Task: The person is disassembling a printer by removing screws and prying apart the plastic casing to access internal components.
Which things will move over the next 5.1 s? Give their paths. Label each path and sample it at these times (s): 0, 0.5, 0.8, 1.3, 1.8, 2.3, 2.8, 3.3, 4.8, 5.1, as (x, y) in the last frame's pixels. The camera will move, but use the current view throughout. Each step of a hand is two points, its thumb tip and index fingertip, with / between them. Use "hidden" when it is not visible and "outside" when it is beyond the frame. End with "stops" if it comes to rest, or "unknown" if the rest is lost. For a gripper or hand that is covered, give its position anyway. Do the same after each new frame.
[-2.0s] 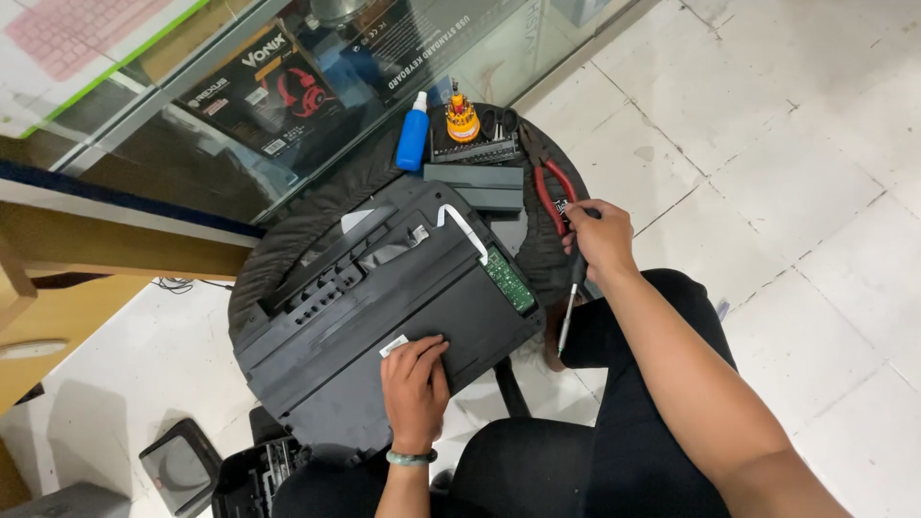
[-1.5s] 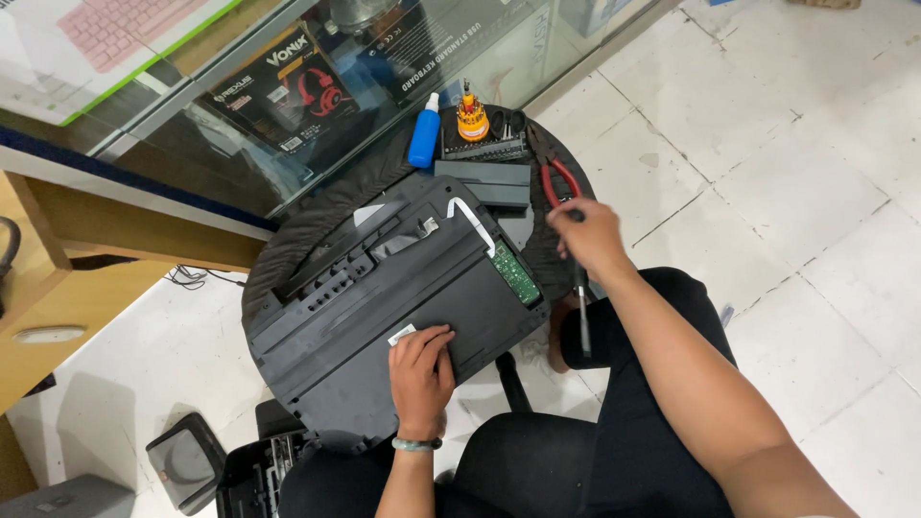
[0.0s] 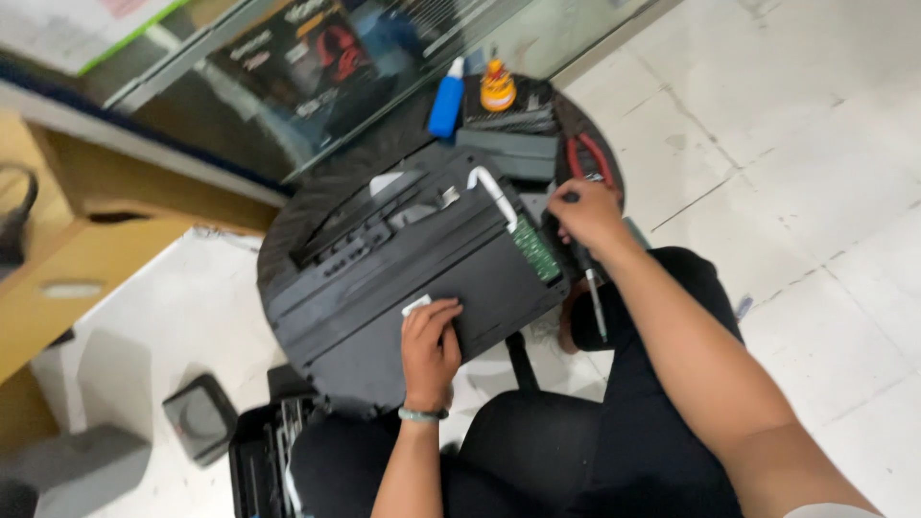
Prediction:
black-handled screwdriver: (586, 265) (585, 286) (597, 329) (575, 317) (580, 320) (575, 282) (585, 149) (616, 192) hidden hidden
left hand: (444, 316)/(461, 307) (303, 387)/(295, 364) (310, 413)/(302, 389) (328, 393)/(324, 380) (315, 376)/(307, 368) (320, 365)/(303, 367) (321, 361)/(304, 363) (313, 362)/(308, 361) (299, 334)/(301, 335) (298, 345)/(300, 345)
right hand: (552, 204)/(552, 201) (546, 209)/(542, 209) (530, 273)/(530, 261) (514, 262)/(531, 251) (512, 268)/(531, 257) (554, 209)/(542, 198) (653, 138)/(655, 138) (683, 181)/(688, 183) (511, 187)/(511, 191) (521, 188)/(521, 194)

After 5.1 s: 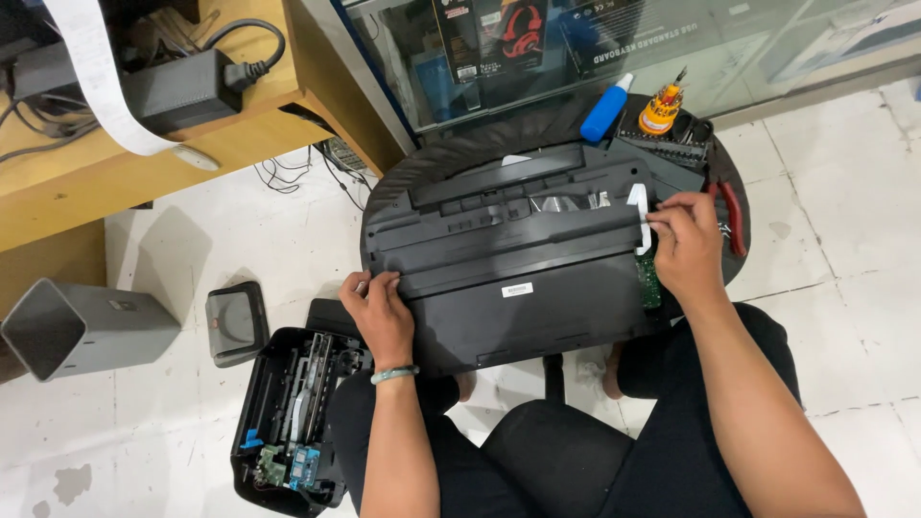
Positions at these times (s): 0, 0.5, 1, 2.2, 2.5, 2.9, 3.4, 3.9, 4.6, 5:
left hand: (391, 279)/(394, 280) (391, 281)/(393, 286) (391, 283)/(393, 288) (342, 292)/(369, 276) (339, 290)/(365, 280) (344, 289)/(368, 282) (358, 287)/(364, 292) (387, 296)/(376, 300) (367, 305)/(374, 315) (378, 313)/(383, 316)
right hand: (656, 213)/(652, 218) (657, 222)/(654, 225) (653, 205)/(658, 199) (655, 220)/(659, 195) (653, 216)/(656, 193) (651, 221)/(658, 196) (657, 218)/(651, 195) (662, 252)/(658, 237) (630, 291)/(639, 276) (620, 296)/(641, 273)

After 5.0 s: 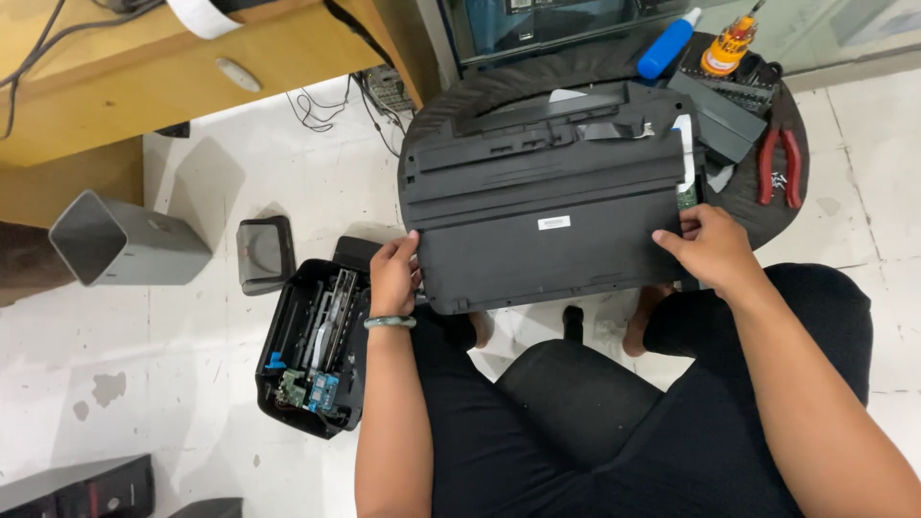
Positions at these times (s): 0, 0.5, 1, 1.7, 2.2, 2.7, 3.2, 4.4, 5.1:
left hand: (414, 234)/(416, 241) (410, 216)/(411, 228) (405, 227)/(401, 242) (496, 302)/(511, 270) (502, 300)/(513, 250) (609, 287)/(627, 248) (624, 292)/(643, 287) (546, 281)/(543, 256) (549, 282)/(553, 267)
right hand: (660, 237)/(684, 218) (531, 302)/(532, 254) (523, 299)/(534, 271) (548, 293)/(577, 257) (707, 265)/(721, 234) (689, 269)/(721, 230) (697, 265)/(731, 227) (723, 242)/(755, 209) (714, 256)/(749, 217)

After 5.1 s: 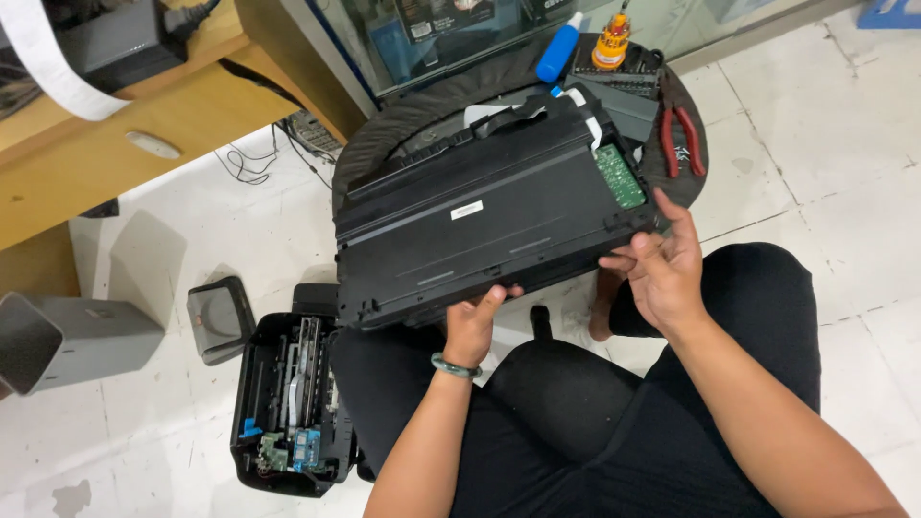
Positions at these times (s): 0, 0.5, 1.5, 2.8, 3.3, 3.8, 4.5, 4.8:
black plastic printer scanner unit with green circuit board: (486, 206) (491, 220) (504, 214) (511, 200) (511, 201) stops
left hand: (501, 293)/(502, 277) (519, 308)/(511, 290) (599, 277)/(615, 223) (587, 267)/(618, 219) (587, 265)/(616, 218) (602, 193)/(610, 154) (573, 137)/(557, 137) (550, 120)/(581, 97)
right hand: (642, 238)/(665, 196) (632, 272)/(653, 229) (613, 272)/(646, 213) (586, 262)/(594, 232) (583, 265)/(592, 233) (593, 269)/(600, 236) (588, 280)/(600, 238) (626, 251)/(613, 226)

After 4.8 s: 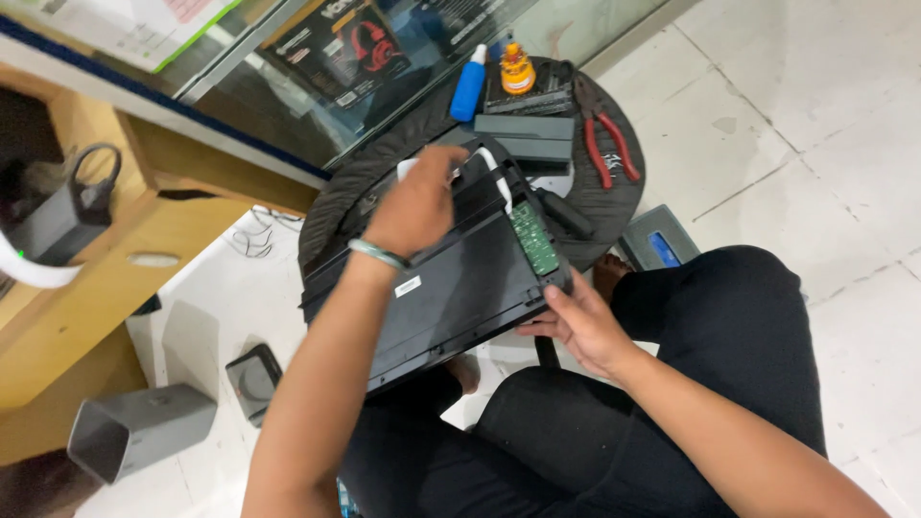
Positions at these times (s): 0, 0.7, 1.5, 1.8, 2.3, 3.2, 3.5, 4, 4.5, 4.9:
black-handled screwdriver: (557, 207) (557, 207) (557, 207) (547, 204) (556, 207) (609, 183) (622, 182) (643, 170) (614, 196) (588, 258)
left hand: (440, 184)/(463, 155) (314, 334)/(336, 325) (506, 248)/(499, 230) (522, 225)/(489, 195) (511, 214)/(496, 191) (519, 214)/(514, 208) (512, 215)/(514, 209) (512, 217)/(506, 213) (482, 246)/(472, 239) (474, 239)/(472, 232)
right hand: (551, 290)/(541, 261) (550, 259)/(553, 264) (583, 216)/(589, 192) (569, 219)/(576, 201) (581, 224)/(589, 205) (646, 172)/(656, 168) (672, 164)/(673, 168) (698, 152)/(700, 161) (632, 150)/(631, 152) (551, 223)/(557, 228)

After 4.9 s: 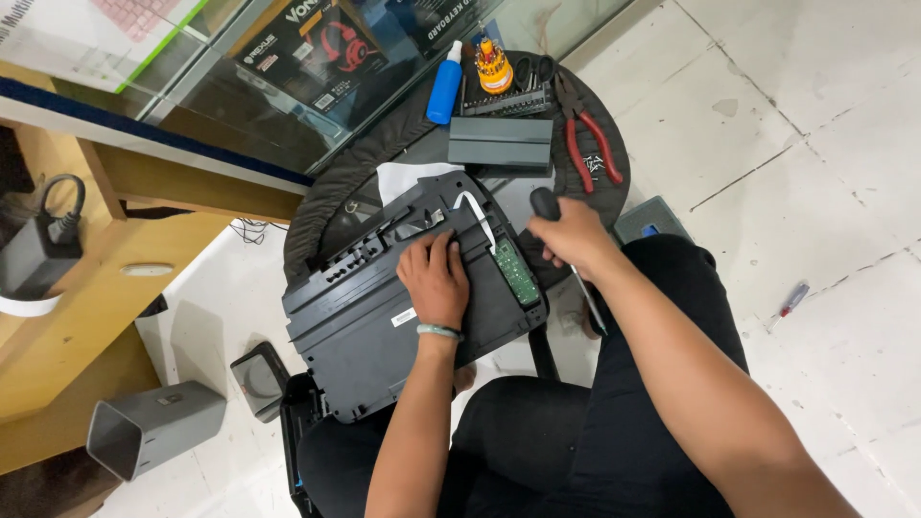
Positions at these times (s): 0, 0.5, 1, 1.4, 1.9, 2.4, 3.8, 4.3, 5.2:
black-handled screwdriver: (570, 259) (518, 213) (515, 206) (557, 178) (526, 195) (503, 205) (490, 218) (501, 209) (479, 220)
left hand: (451, 245)/(449, 238) (450, 245)/(450, 240) (450, 243)/(449, 238) (481, 256)/(501, 239) (479, 255)/(489, 243) stops
right hand: (530, 225)/(537, 229) (522, 224)/(522, 206) (518, 217)/(522, 200) (533, 166)/(557, 155) (551, 188)/(548, 156) (522, 200)/(520, 175) (505, 215)/(503, 189) (528, 201)/(525, 172) (482, 226)/(482, 185)

